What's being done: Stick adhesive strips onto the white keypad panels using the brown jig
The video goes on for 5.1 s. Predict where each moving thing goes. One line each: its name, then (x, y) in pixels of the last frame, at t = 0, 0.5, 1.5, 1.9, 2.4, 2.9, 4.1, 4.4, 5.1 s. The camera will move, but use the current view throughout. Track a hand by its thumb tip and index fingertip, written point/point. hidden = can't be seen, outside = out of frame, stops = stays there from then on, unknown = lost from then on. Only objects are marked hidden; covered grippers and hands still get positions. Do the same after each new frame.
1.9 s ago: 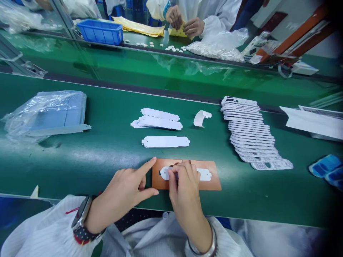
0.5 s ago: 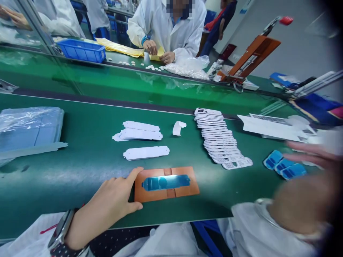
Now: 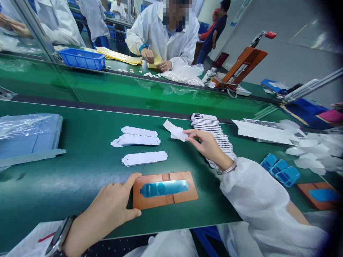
white backing liner: (176, 130) (179, 144) (177, 138) (187, 140) (181, 144) (185, 147) stops
white keypad panel: hidden hidden hidden hidden hidden hidden (223, 176) (227, 173) (168, 192)
left hand: (137, 208)/(141, 177) (137, 207)/(140, 177) (137, 207)/(140, 177) (137, 207)/(140, 177) (136, 207)/(140, 177) (136, 205)/(139, 177) (128, 209)/(132, 180) (131, 205)/(131, 174) (137, 207)/(139, 186)
right hand: (188, 138)/(190, 141) (189, 145)/(190, 143) (184, 139)/(181, 134) (192, 142)/(189, 138) (188, 141)/(182, 138) (232, 170)/(224, 164) (220, 179)/(226, 179) (217, 193)/(213, 180) (186, 199)/(180, 184)

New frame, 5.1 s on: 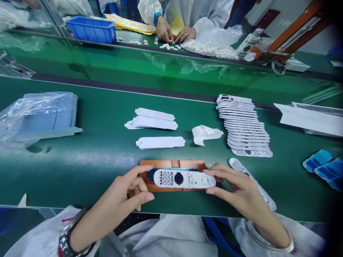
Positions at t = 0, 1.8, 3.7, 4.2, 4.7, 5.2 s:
blue adhesive strip: (152, 173) (170, 174) hidden hidden hidden hidden
white keypad panel: (184, 179) (175, 177) hidden outside stops
clear plastic bag of blue sheets: (40, 117) (40, 117) (40, 117) (50, 115) (56, 110) (63, 105)
blue adhesive strip: hidden hidden (157, 142) (159, 145) (161, 144) (165, 143)
white backing liner: hidden hidden (157, 142) (159, 145) (161, 144) (165, 143)
left hand: (152, 190)/(153, 170) (160, 188)/(157, 176) unknown
right hand: (205, 190)/(199, 173) (191, 173)/(187, 173) (173, 148)/(166, 143) (171, 151)/(167, 146) (175, 151)/(172, 145) (177, 149)/(176, 144)

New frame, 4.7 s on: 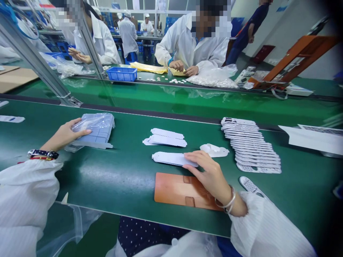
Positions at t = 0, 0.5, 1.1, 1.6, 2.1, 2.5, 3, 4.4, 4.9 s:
clear plastic bag of blue sheets: (94, 129) (99, 125) (102, 122) stops
blue adhesive strip: (174, 158) (177, 157) (183, 165) (187, 189) (186, 191) (192, 189) (186, 189) stops
white backing liner: (174, 158) (177, 157) (183, 165) (187, 189) (186, 190) (196, 190) (196, 190) (199, 191) (228, 168)
right hand: (186, 164)/(183, 159) (187, 163)/(186, 158) (195, 174)/(196, 167) (201, 195)/(197, 191) (213, 200)/(207, 192) (163, 189)/(164, 191) (165, 187)/(164, 191) (166, 181)/(167, 193) unknown

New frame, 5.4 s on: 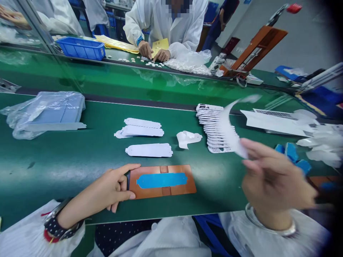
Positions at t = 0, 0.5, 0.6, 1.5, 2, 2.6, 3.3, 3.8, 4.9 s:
white backing liner: (227, 125) (195, 143) (192, 141) (184, 133) stops
white keypad panel: hidden hidden hidden hidden (219, 149) (217, 150) (165, 220) (166, 204) (166, 180)
white keypad panel: hidden hidden hidden hidden hidden (239, 153) (223, 151) stops
left hand: (135, 193)/(138, 166) (136, 192)/(139, 167) (136, 192)/(139, 167) (135, 193)/(138, 167) (136, 191)/(137, 167) (136, 191)/(136, 166) (153, 221)/(162, 210) (133, 202)/(144, 195) (143, 187)/(145, 177)
right hand: (234, 166)/(233, 164) (205, 159)/(203, 160) (203, 156)/(199, 155) (196, 145)/(190, 149) (223, 153)/(215, 147) (220, 152)/(209, 149) (187, 218)/(173, 206) (187, 209)/(183, 193) (183, 184)/(179, 173)

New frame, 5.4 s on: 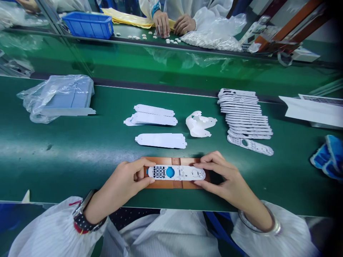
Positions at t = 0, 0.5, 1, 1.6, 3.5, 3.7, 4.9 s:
right hand: (197, 178)/(192, 166) (198, 177)/(193, 166) (197, 170)/(194, 173) (178, 177)/(174, 167) (152, 172)/(150, 180) stops

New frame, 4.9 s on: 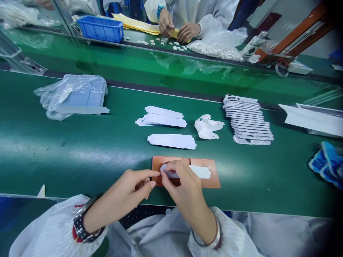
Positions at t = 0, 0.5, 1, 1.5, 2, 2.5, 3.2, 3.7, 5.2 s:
white backing liner: (195, 171) (195, 171) (199, 171) (201, 172) (232, 175) outside (214, 120) (216, 121) (223, 124)
left hand: (153, 181)/(163, 177) (155, 180)/(162, 175) (156, 175)/(162, 167) (154, 185)/(161, 168) (154, 184)/(157, 170) (151, 182)/(153, 169) (152, 181)/(154, 168) (151, 182)/(151, 168) (187, 206)/(188, 201)
right hand: (168, 170)/(166, 176) (168, 170)/(165, 176) (164, 169)/(163, 176) (170, 168)/(168, 179) (262, 176)/(261, 186) (325, 158)/(320, 153) (225, 134)/(219, 137) (221, 135)/(224, 139) (210, 231)/(197, 233)

